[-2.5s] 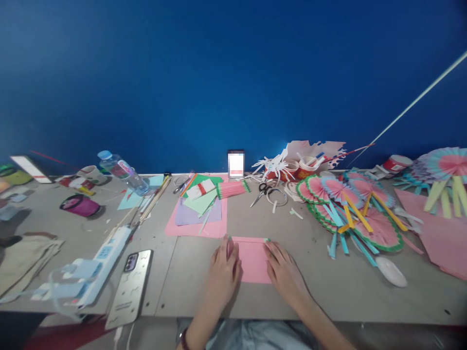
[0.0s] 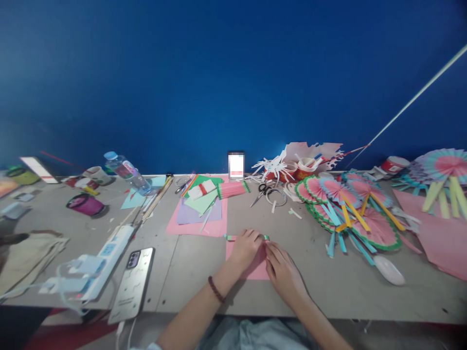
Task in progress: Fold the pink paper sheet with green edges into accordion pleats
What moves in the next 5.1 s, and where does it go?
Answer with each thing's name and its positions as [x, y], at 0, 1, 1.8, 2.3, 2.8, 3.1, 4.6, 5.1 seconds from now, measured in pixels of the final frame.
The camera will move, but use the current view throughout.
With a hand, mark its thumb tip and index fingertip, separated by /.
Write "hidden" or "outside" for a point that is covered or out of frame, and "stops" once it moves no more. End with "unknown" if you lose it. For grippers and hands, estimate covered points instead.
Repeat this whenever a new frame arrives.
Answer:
left hand: [261, 241]/[262, 243] [246, 251]/[250, 236] [225, 248]/[236, 238] [227, 237]/[235, 239] [230, 242]/[234, 243] [223, 248]/[234, 243] [226, 237]/[234, 223] [225, 238]/[234, 237]

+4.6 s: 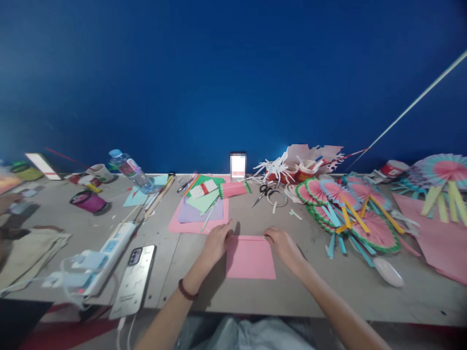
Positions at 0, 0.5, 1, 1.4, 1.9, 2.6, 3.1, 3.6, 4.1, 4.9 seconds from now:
pink paper sheet with green edges: [250, 257] [250, 257] [250, 258] [248, 245] [248, 225] [247, 223] stops
left hand: [227, 236]/[235, 222] [226, 237]/[235, 237] [227, 239]/[234, 241] [225, 227]/[232, 232] [236, 240]/[240, 240] [238, 233]/[242, 236] [236, 231]/[241, 233] [241, 235]/[241, 236] [240, 234]/[241, 236] [235, 234]/[240, 236]

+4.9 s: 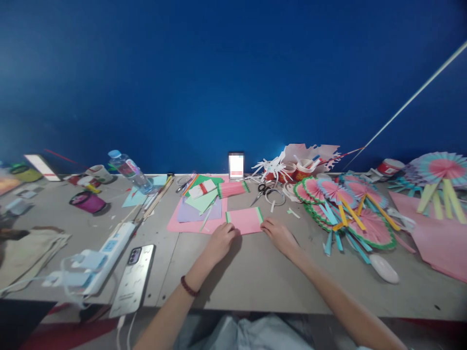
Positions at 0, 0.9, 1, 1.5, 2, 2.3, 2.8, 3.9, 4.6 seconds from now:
left hand: [234, 233]/[239, 235] [231, 235]/[235, 237] [231, 237]/[236, 237] [235, 253]/[240, 238] [244, 255]/[241, 235] [245, 254]/[243, 236] [246, 252]/[243, 235] [251, 247]/[250, 232] [254, 248]/[254, 230]

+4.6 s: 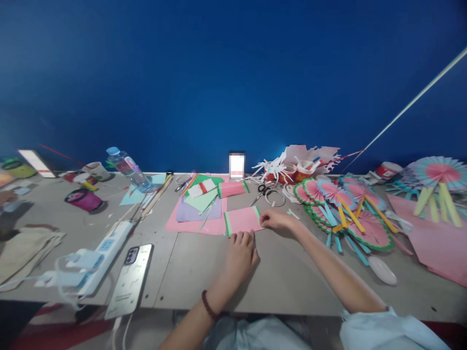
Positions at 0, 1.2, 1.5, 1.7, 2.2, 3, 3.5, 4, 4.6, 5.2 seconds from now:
left hand: [254, 249]/[254, 231] [254, 251]/[257, 234] [254, 250]/[256, 233] [254, 250]/[255, 232] [246, 253]/[246, 235] [250, 254]/[246, 233] [240, 251]/[242, 236] [234, 233]/[237, 236] [235, 225]/[240, 224] [239, 220]/[240, 217]
right hand: [266, 226]/[261, 227] [264, 244]/[252, 233] [260, 245]/[253, 232] [260, 245]/[252, 231] [260, 246]/[252, 230] [261, 247]/[252, 230] [261, 245]/[252, 230] [260, 231]/[256, 230] [264, 222]/[260, 225] [264, 222]/[259, 226]

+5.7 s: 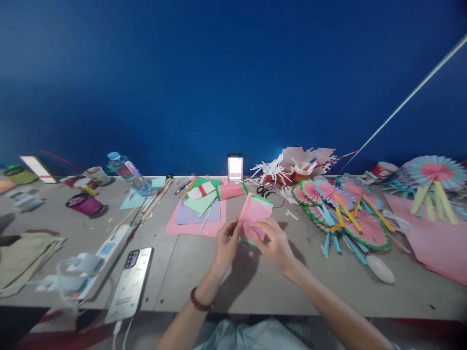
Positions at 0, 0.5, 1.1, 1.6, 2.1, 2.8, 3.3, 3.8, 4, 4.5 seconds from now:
pink paper sheet with green edges: [255, 218] [257, 240] [256, 243] [250, 236] stops
left hand: [243, 224]/[244, 221] [241, 232]/[247, 226] [234, 237]/[245, 226] [236, 221]/[237, 221] [230, 225]/[236, 227] [245, 242]/[245, 230] [248, 243]/[247, 228] [231, 225]/[238, 223] [233, 224]/[239, 224] [232, 226]/[234, 227]
right hand: [255, 230]/[248, 226] [263, 217]/[261, 209] [261, 222]/[263, 218] [260, 216]/[264, 220] [261, 223]/[260, 225] [260, 234]/[254, 230] [258, 240]/[248, 228] [261, 224]/[259, 227] [260, 223]/[257, 226] [263, 222]/[258, 224]

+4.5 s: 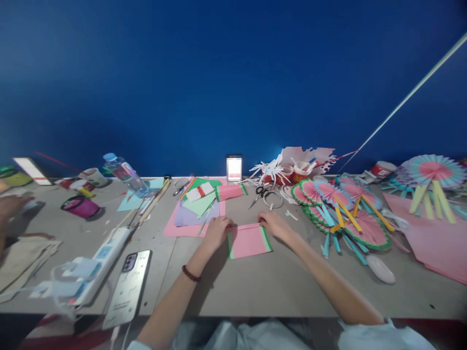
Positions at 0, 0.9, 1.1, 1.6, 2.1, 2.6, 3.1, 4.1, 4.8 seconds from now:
pink paper sheet with green edges: [249, 240] [247, 220] [243, 207] [244, 222] stops
left hand: [231, 228]/[233, 228] [229, 216]/[234, 218] [231, 219]/[234, 219] [230, 234]/[235, 236] [229, 229]/[234, 231] [235, 232]/[235, 235] [234, 232]/[235, 234] [233, 236]/[235, 239] [239, 252]/[240, 239]
right hand: [262, 223]/[258, 225] [267, 211]/[261, 214] [268, 216]/[261, 215] [264, 231]/[260, 233] stops

